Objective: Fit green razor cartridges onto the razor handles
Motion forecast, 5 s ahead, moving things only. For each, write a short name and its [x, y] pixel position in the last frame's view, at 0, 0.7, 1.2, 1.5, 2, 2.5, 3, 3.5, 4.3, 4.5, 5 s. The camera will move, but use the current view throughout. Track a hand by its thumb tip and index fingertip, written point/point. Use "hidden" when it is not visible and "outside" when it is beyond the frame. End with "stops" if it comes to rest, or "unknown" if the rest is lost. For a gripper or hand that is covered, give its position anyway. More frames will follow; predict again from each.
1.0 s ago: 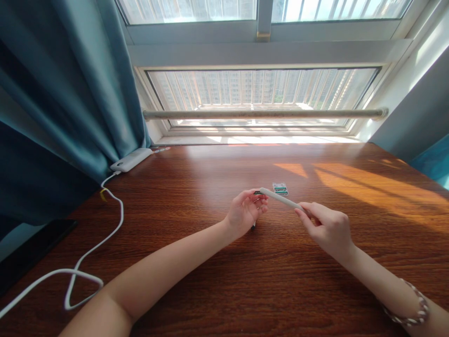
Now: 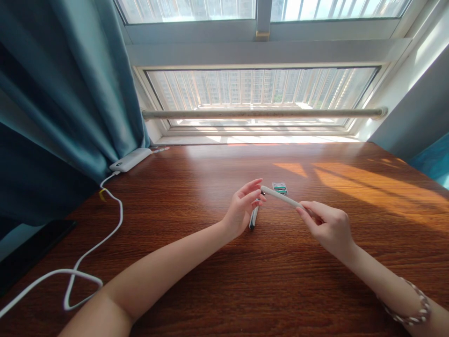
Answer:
white toothbrush: [284, 198] [285, 198] [285, 197] [287, 197] [288, 197] [293, 196] [286, 203] [291, 198] [295, 206] [295, 198] [294, 200]
green razor cartridge: [262, 192] [263, 191] [264, 190] [265, 191] [265, 193] [278, 212] [283, 224] [286, 224] [270, 204] stops
left hand: [260, 192]/[262, 180] [262, 193]/[256, 176] [263, 195]/[255, 175] [266, 198]/[256, 174] [267, 201]/[257, 173] [281, 227]/[274, 189] [287, 240]/[285, 203] [288, 241]/[288, 215] [273, 213]/[273, 199] [274, 216]/[272, 199] [275, 217]/[272, 198]
right hand: [300, 211]/[299, 208] [302, 212]/[299, 210] [302, 210]/[299, 208] [303, 210]/[300, 207] [303, 210]/[301, 206] [289, 216]/[288, 222] [281, 226]/[291, 233] [286, 223]/[291, 229] [306, 212]/[313, 218] [305, 208]/[310, 213] [305, 208]/[311, 214]

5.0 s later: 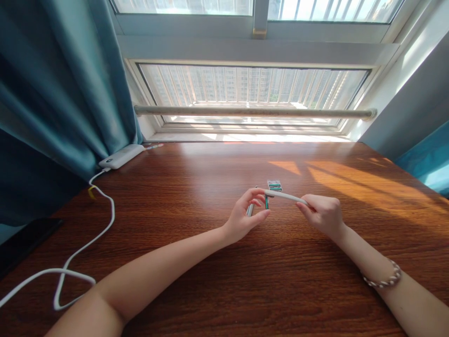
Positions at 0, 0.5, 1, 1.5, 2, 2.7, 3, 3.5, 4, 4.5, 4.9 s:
white toothbrush: [288, 197] [289, 196] [293, 186] [293, 189] [293, 195] [296, 194] [295, 198] [289, 200] [291, 201] [290, 189] [292, 200]
green razor cartridge: [267, 202] [267, 202] [277, 212] [278, 216] [275, 219] [269, 206] [267, 205] [268, 206] [269, 207] [270, 207] [276, 209]
left hand: [269, 212]/[267, 195] [270, 213]/[267, 193] [278, 227]/[282, 205] [279, 229]/[284, 203] [278, 226]/[279, 222] [270, 212]/[273, 207] [269, 210]/[270, 205] [270, 213]/[273, 207] [271, 214]/[274, 208] [273, 215]/[275, 207] [279, 218]/[285, 213]
right hand: [298, 205]/[304, 210] [299, 204]/[304, 209] [288, 206]/[283, 209] [285, 211]/[281, 211] [280, 219]/[277, 217] [306, 200]/[299, 197] [305, 203]/[299, 200] [300, 205]/[298, 202] [302, 205]/[300, 205] [302, 199]/[300, 204] [277, 223]/[274, 217]

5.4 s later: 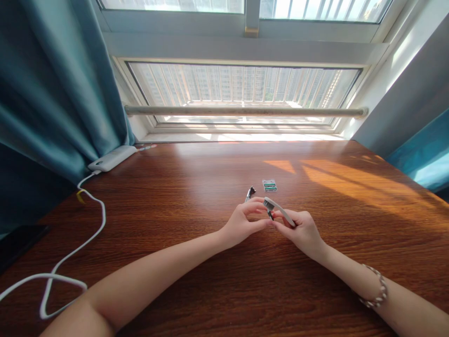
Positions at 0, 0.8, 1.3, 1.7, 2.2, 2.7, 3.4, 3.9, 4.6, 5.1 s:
white toothbrush: [281, 211] [287, 211] [284, 213] [285, 189] [278, 194] stops
green razor cartridge: [269, 214] [268, 216] [270, 217] [257, 197] [260, 200] [258, 199] stops
left hand: [273, 223]/[277, 216] [272, 221]/[273, 215] [273, 223]/[274, 219] [260, 203]/[260, 200] stops
right hand: [274, 223]/[270, 218] [278, 219]/[273, 214] [278, 224]/[278, 214] [296, 197]/[296, 202] [291, 200]/[297, 206] stops

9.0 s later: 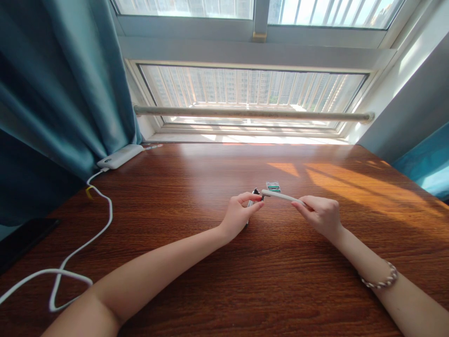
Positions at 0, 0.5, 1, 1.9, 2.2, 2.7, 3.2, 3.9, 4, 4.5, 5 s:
green razor cartridge: [262, 198] [262, 197] [262, 198] [253, 198] [254, 198] [254, 198] [256, 198] [258, 198] [261, 200] [264, 205] [263, 204]
left hand: [263, 204]/[263, 200] [263, 204]/[262, 200] [263, 204]/[262, 200] [259, 201]/[260, 197] [258, 201]/[259, 198] [258, 202]/[259, 197] [259, 203]/[260, 197] [262, 203]/[263, 199] [264, 205]/[265, 201] [268, 210]/[271, 206] [268, 210]/[268, 206]

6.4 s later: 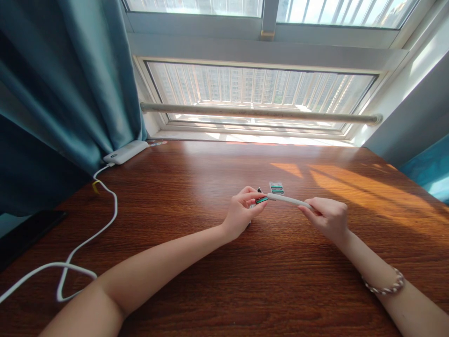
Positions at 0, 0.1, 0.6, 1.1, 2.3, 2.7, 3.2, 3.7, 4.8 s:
left hand: [267, 204]/[270, 197] [267, 203]/[270, 197] [267, 204]/[270, 197] [267, 203]/[269, 201] [267, 198]/[273, 201] [265, 197]/[272, 198] [265, 196]/[267, 199] [269, 204]/[272, 206] [268, 201]/[272, 204]

